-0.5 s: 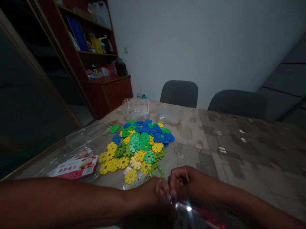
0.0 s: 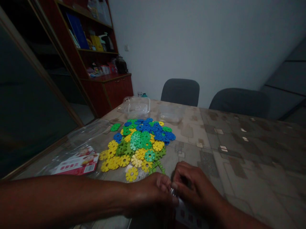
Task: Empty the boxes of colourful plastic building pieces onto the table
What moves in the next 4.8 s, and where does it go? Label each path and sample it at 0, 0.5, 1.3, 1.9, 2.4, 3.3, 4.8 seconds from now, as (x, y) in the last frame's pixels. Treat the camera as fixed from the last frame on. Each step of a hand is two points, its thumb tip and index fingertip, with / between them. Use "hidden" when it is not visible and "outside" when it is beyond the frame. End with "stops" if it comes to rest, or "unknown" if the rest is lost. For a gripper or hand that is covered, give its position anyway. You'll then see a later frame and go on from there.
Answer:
clear plastic lid with red and white label: (189, 218) (189, 210) (191, 221) (190, 217) (182, 213) (179, 213) (173, 207)
clear plastic box: hidden (189, 217) (191, 227) (190, 224) (182, 219) (179, 219) (173, 213)
left hand: (183, 210)/(174, 206) (176, 202)/(164, 187) (204, 218)/(193, 202) (169, 196)/(167, 188) (170, 189)/(165, 186) (174, 183)/(165, 183) (172, 188)/(162, 177)
right hand: (170, 183)/(180, 192) (194, 190)/(201, 201) (224, 212)/(222, 217) (198, 199)/(200, 202) (177, 191)/(175, 186) (169, 191)/(172, 188) (168, 183)/(172, 180)

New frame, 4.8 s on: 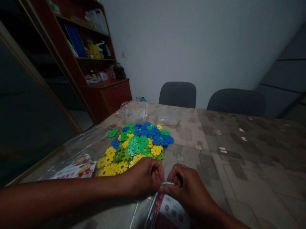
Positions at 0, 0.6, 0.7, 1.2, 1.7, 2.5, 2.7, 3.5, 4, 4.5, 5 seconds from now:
clear plastic lid with red and white label: (172, 214) (172, 216) (172, 216) (174, 221) (177, 224) (178, 224) (177, 223) (176, 222) (180, 215) (184, 214) (187, 217)
clear plastic box: (172, 221) (172, 222) (172, 222) (174, 227) (177, 228) (177, 228) (176, 228) (175, 226) (180, 222) (184, 221) (187, 223)
left hand: (170, 194)/(161, 183) (166, 196)/(159, 185) (165, 194)/(158, 185) (167, 210)/(162, 192) (163, 212)/(162, 200) (170, 215)/(167, 196) (170, 210)/(169, 197) (165, 209)/(165, 200) (175, 213)/(171, 191) (178, 209)/(172, 188) (179, 210)/(172, 187)
right hand: (166, 188)/(170, 186) (163, 190)/(170, 186) (165, 191)/(169, 188) (176, 204)/(173, 195) (178, 208)/(178, 201) (176, 207)/(179, 204) (177, 205)/(181, 204) (179, 200)/(180, 204) (184, 193)/(184, 196) (185, 195)/(182, 194) (184, 194)/(181, 193)

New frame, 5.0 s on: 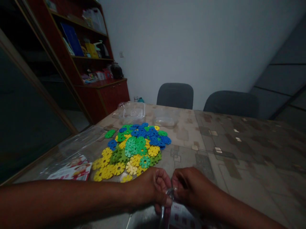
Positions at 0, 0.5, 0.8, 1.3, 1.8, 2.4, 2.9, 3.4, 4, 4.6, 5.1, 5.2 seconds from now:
clear plastic lid with red and white label: (183, 217) (182, 214) (181, 212) (184, 212) (185, 208) (182, 202) (178, 198) (188, 208) (187, 207) (194, 213) (191, 204) (190, 202)
clear plastic box: (183, 223) (182, 221) (181, 220) (183, 220) (183, 216) (181, 213) (177, 209) (188, 219) (188, 219) (195, 225) (191, 218) (191, 217)
bunch of red building pieces: hidden hidden hidden (172, 220) (172, 215) (174, 215) (175, 213) (185, 224) (185, 223) (193, 228) (190, 223) (190, 221)
left hand: (175, 211)/(168, 188) (172, 197)/(167, 191) (176, 177)/(170, 186) (174, 179)/(165, 199) (184, 170)/(173, 184) (174, 159)/(168, 177) (167, 156)/(161, 169) (171, 172)/(165, 190) (165, 185)/(168, 165) (182, 225)/(197, 206) outside/(181, 184) (170, 228)/(178, 181)
right hand: (180, 195)/(177, 194) (179, 190)/(182, 191) (179, 186)/(185, 193) (183, 178)/(189, 187) (183, 174)/(186, 182) (206, 187)/(200, 198) (211, 185)/(206, 200) (216, 184)/(215, 203) (218, 185)/(211, 198) (219, 182)/(215, 199) (221, 186)/(214, 181) (222, 198)/(214, 178)

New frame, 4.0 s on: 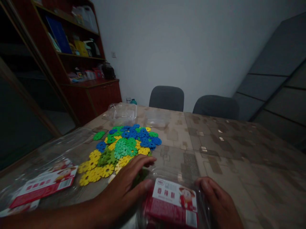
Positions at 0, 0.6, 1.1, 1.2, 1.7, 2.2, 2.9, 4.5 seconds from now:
clear plastic lid with red and white label: (172, 200) (179, 206) (176, 198) (175, 196) (172, 189) (175, 190) (169, 193) (137, 195)
clear plastic box: (172, 212) (179, 216) (176, 211) (176, 210) (174, 204) (176, 205) (170, 205) (165, 196)
bunch of red building pieces: (170, 215) (177, 220) (175, 215) (174, 214) (174, 207) (175, 207) (169, 208) (166, 193)
left hand: (152, 181)/(156, 163) (167, 219)/(181, 199) (158, 228)/(168, 179) (157, 223)/(165, 177) (158, 217)/(167, 180) (156, 219)/(167, 177) (155, 228)/(158, 163) (121, 191)/(135, 171)
right hand: (200, 179)/(195, 192) (201, 176)/(198, 192) (203, 180)/(198, 176) (203, 190)/(198, 173) (188, 217)/(189, 191) (189, 217)/(188, 189) (173, 218)/(171, 177) (174, 200)/(169, 173)

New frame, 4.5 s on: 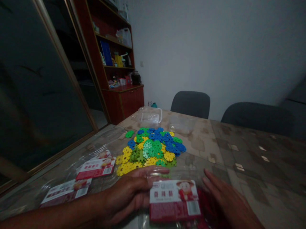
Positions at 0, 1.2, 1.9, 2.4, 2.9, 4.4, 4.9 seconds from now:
clear plastic lid with red and white label: (173, 198) (124, 146) (112, 153) (103, 158) hidden (109, 155) (109, 155)
clear plastic box: (197, 209) hidden hidden (201, 170) (172, 138) (224, 151) (278, 169)
bunch of red building pieces: (198, 207) hidden hidden (199, 163) (169, 133) (163, 140) (163, 140)
left hand: (159, 189)/(168, 174) (106, 141)/(107, 133) unknown

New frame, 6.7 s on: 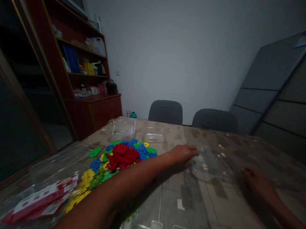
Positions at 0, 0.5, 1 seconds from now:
empty clear plastic box: (207, 163) (201, 161) (201, 161)
left hand: (190, 160)/(198, 156) (132, 129)/(133, 126) (118, 138)/(119, 135)
right hand: (242, 168)/(239, 171) (219, 157)/(213, 153) (158, 142)/(158, 138)

